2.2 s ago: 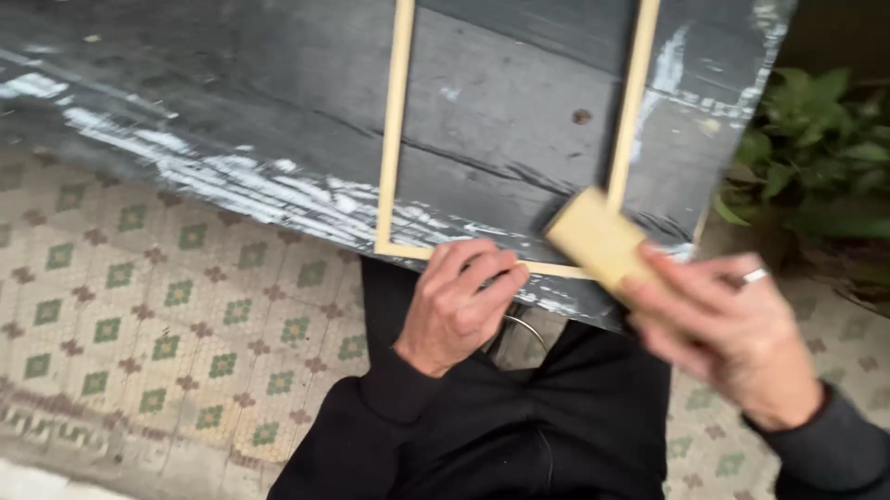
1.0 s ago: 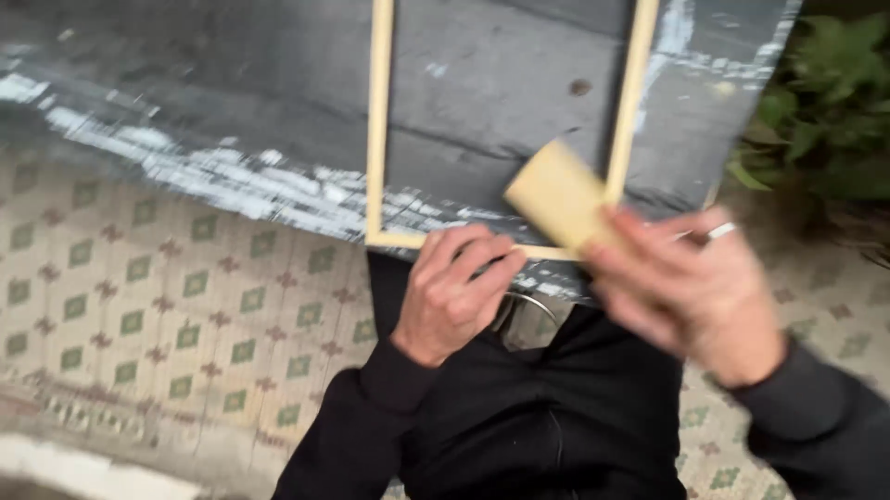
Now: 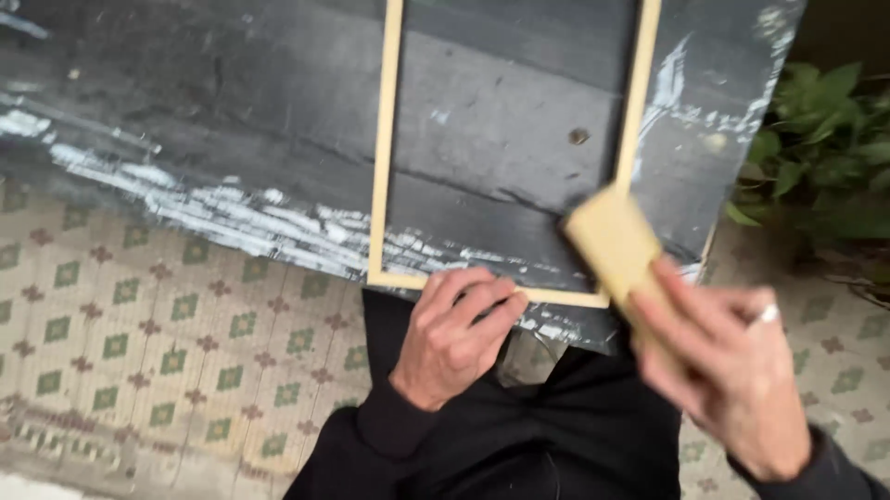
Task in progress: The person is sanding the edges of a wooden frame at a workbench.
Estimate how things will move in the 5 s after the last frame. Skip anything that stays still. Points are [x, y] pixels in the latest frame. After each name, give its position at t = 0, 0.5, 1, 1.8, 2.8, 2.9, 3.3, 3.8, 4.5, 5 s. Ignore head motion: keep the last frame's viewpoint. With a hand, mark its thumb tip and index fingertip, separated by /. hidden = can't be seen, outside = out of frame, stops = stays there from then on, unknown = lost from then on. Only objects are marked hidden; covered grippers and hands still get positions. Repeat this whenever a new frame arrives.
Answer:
rectangular wooden frame: [509, 128] [499, 122] [494, 123] [499, 123] [506, 120] [512, 122] [490, 116] [484, 123] [498, 113] [461, 149]
yellow sanding block: [634, 281] [609, 293] [587, 300] [599, 308] [574, 283] [631, 317] [816, 329] [767, 340] [800, 374] [728, 347]
left hand: [509, 303]/[516, 286] [505, 300]/[515, 280] [506, 302]/[515, 284] [507, 305]/[517, 286] [515, 301]/[525, 283] [510, 295]/[519, 280] [547, 306]/[558, 283] [594, 337]/[594, 285] [579, 185]/[578, 138] [452, 288]/[468, 258]
right hand: [626, 346]/[614, 295] [623, 348]/[610, 297] [618, 351]/[603, 300] [628, 356]/[611, 308] [622, 355]/[612, 304] [660, 388]/[656, 337] [793, 386]/[822, 325] [752, 391]/[791, 331] [792, 418]/[831, 358] [770, 382]/[752, 297]

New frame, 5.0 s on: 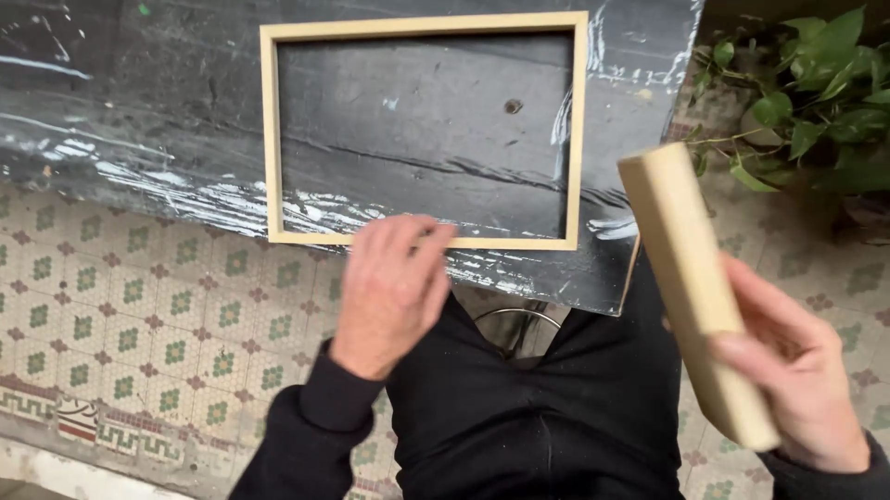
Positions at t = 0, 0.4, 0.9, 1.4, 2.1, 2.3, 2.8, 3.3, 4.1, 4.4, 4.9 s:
rectangular wooden frame: [424, 132] [412, 123] [419, 123] [420, 128] [408, 134] [397, 143] [406, 138] [415, 140] [405, 141] [407, 140] [415, 140]
yellow sanding block: [698, 296] [545, 211] [566, 188] [589, 186] [574, 235] [541, 238] [547, 206] [565, 198] [564, 197] [554, 196] [578, 194]
left hand: [430, 261]/[440, 230] [478, 257]/[486, 236] [479, 256]/[490, 239] [479, 252]/[487, 233] [473, 255]/[483, 234] [478, 272]/[489, 247] [486, 277]/[494, 252] [484, 277]/[492, 255] [474, 280]/[483, 257] [483, 284]/[490, 261] [480, 274]/[490, 254]
right hand: [735, 323]/[722, 247] [578, 290]/[561, 243] [598, 283]/[567, 237] [601, 278]/[579, 231] [602, 296]/[575, 250] [595, 297]/[576, 252] [600, 294]/[578, 246] [591, 294]/[571, 248] [587, 296]/[566, 250] [589, 295]/[570, 251] [589, 287]/[572, 243]

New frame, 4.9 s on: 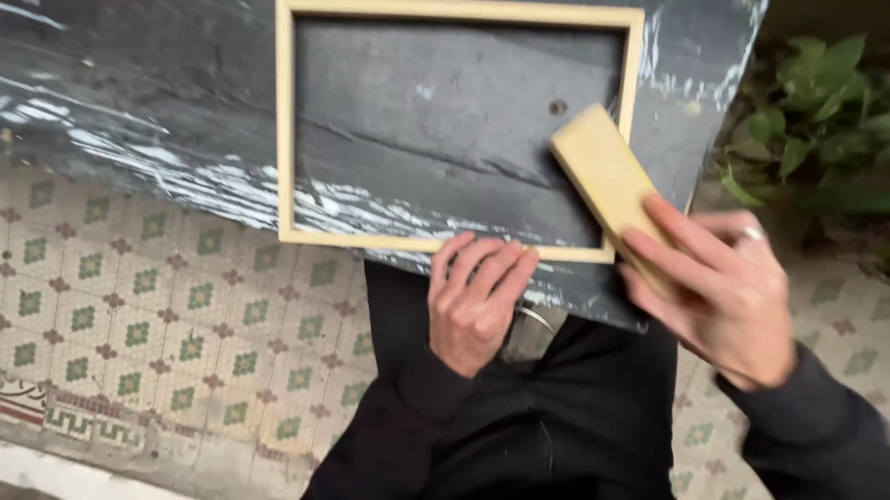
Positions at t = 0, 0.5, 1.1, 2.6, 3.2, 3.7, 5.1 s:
rectangular wooden frame: [456, 129] [453, 134] [444, 130] [448, 136] [453, 135] [451, 137] [438, 133]
yellow sanding block: [622, 199] [629, 213] [601, 199] [615, 250] [632, 231] [605, 256] [594, 246]
left hand: [513, 275]/[527, 254] [506, 270]/[517, 249] [508, 291]/[520, 265] [501, 273]/[516, 251] [507, 274]/[519, 254] [504, 265]/[514, 250] [504, 261]/[512, 244]
right hand: [624, 294]/[614, 248] [625, 296]/[615, 250] [617, 300]/[607, 255] [641, 312]/[624, 268] [635, 311]/[622, 271] [631, 315]/[613, 273] [611, 304]/[603, 258]

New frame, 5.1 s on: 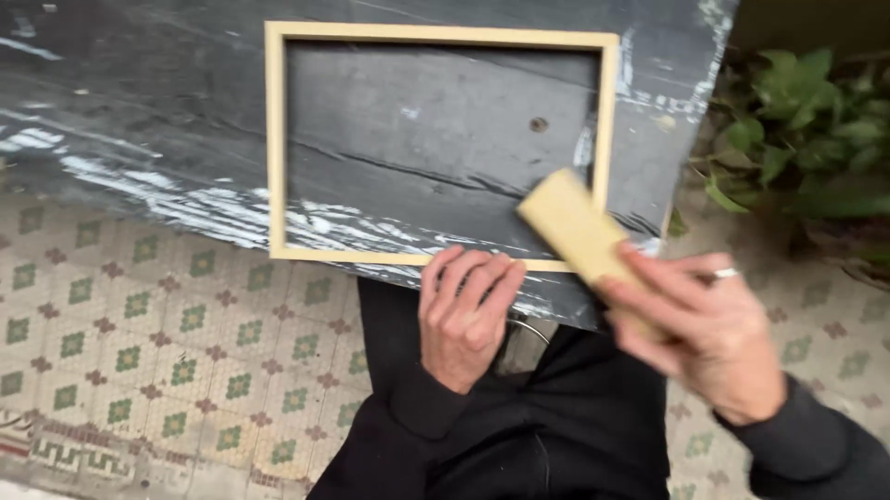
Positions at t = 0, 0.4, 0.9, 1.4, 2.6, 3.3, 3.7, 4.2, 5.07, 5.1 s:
rectangular wooden frame: [438, 147] [446, 142] [455, 149] [448, 150] [449, 132] [451, 132] [443, 162] [474, 176] [468, 148] [467, 147]
yellow sanding block: [594, 253] [590, 210] [619, 217] [614, 253] [779, 254] [787, 323] [755, 352] [774, 356] [597, 216] [575, 215]
left hand: [506, 270]/[513, 253] [511, 287]/[522, 268] [509, 284]/[519, 264] [505, 279]/[516, 260] [513, 278]/[516, 269] [597, 333]/[599, 282] [617, 341]/[613, 309] [585, 285]/[593, 231] [513, 306]/[527, 285] [516, 307]/[529, 287]
right hand: [613, 310]/[603, 265] [612, 305]/[601, 263] [621, 306]/[609, 262] [632, 318]/[614, 276] [774, 363]/[789, 313] [765, 388]/[778, 311] [744, 414]/[783, 353] [762, 411]/[792, 353] [618, 312]/[604, 267] [619, 302]/[607, 257]

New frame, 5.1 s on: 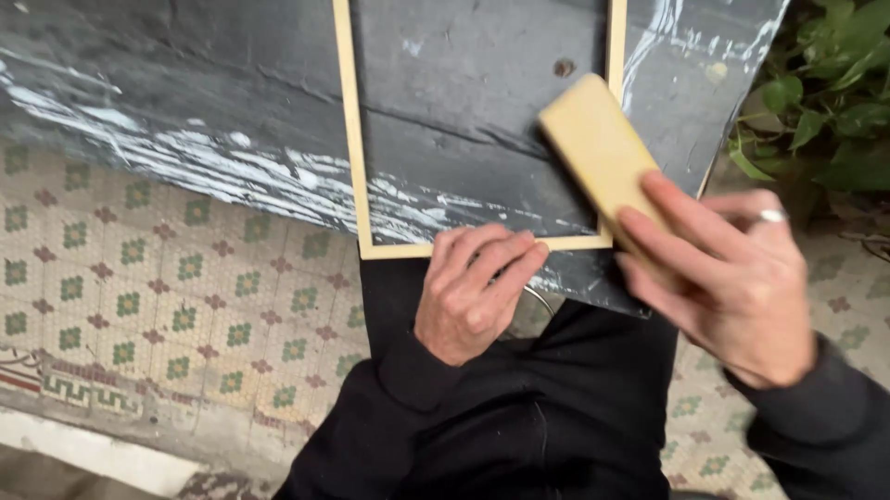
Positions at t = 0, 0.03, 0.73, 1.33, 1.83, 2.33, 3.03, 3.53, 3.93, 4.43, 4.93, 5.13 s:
yellow sanding block: [619, 181] [594, 179] [634, 200] [581, 195] [594, 186] [615, 186] [595, 240] [577, 244] [609, 181] [619, 193] [623, 220] [590, 252]
right hand: [631, 285]/[622, 236] [633, 275]/[627, 226] [637, 309]/[609, 258] [634, 283]/[630, 234] [621, 285]/[612, 240] [618, 298]/[601, 253] [623, 295]/[607, 253] [621, 296]/[604, 251] [619, 297]/[605, 246] [619, 305]/[605, 262] [627, 310]/[612, 262] [623, 298]/[612, 253]

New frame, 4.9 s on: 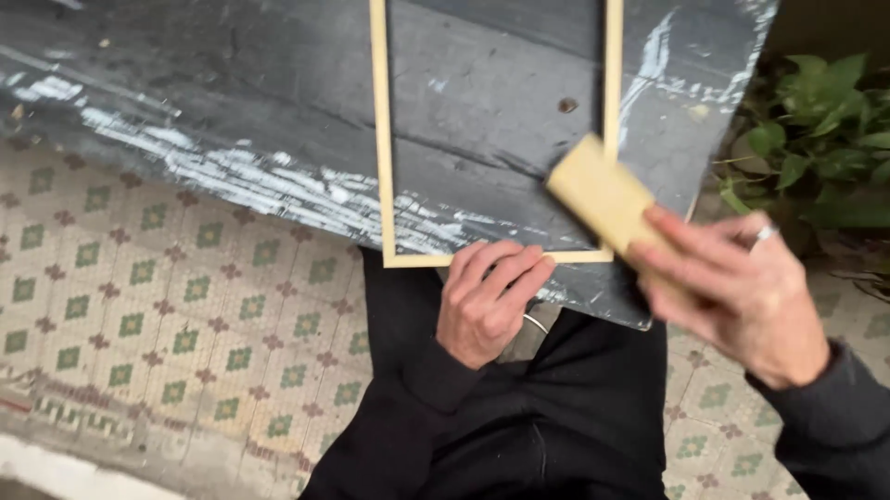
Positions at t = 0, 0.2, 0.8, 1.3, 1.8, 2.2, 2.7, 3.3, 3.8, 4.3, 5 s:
yellow sanding block: [623, 222] [593, 253] [611, 220] [591, 237] [582, 250] [598, 191] [617, 220] [598, 194] [625, 213] [604, 248] [571, 204]
left hand: [517, 274]/[539, 251] [521, 276]/[542, 253] [515, 267]/[533, 247] [512, 276]/[536, 250] [518, 275]/[540, 255] [516, 281]/[536, 259] [511, 275]/[531, 253] [514, 280]/[533, 259] [515, 269]/[532, 248] [517, 269]/[530, 255] [524, 279]/[535, 269]
right hand: [628, 308]/[613, 260] [624, 298]/[613, 253] [611, 311]/[595, 263] [603, 296]/[596, 249] [612, 295]/[599, 253] [615, 299]/[598, 249] [612, 304]/[598, 260] [617, 298]/[602, 252] [627, 307]/[610, 260] [616, 300]/[603, 260] [617, 277]/[615, 234]

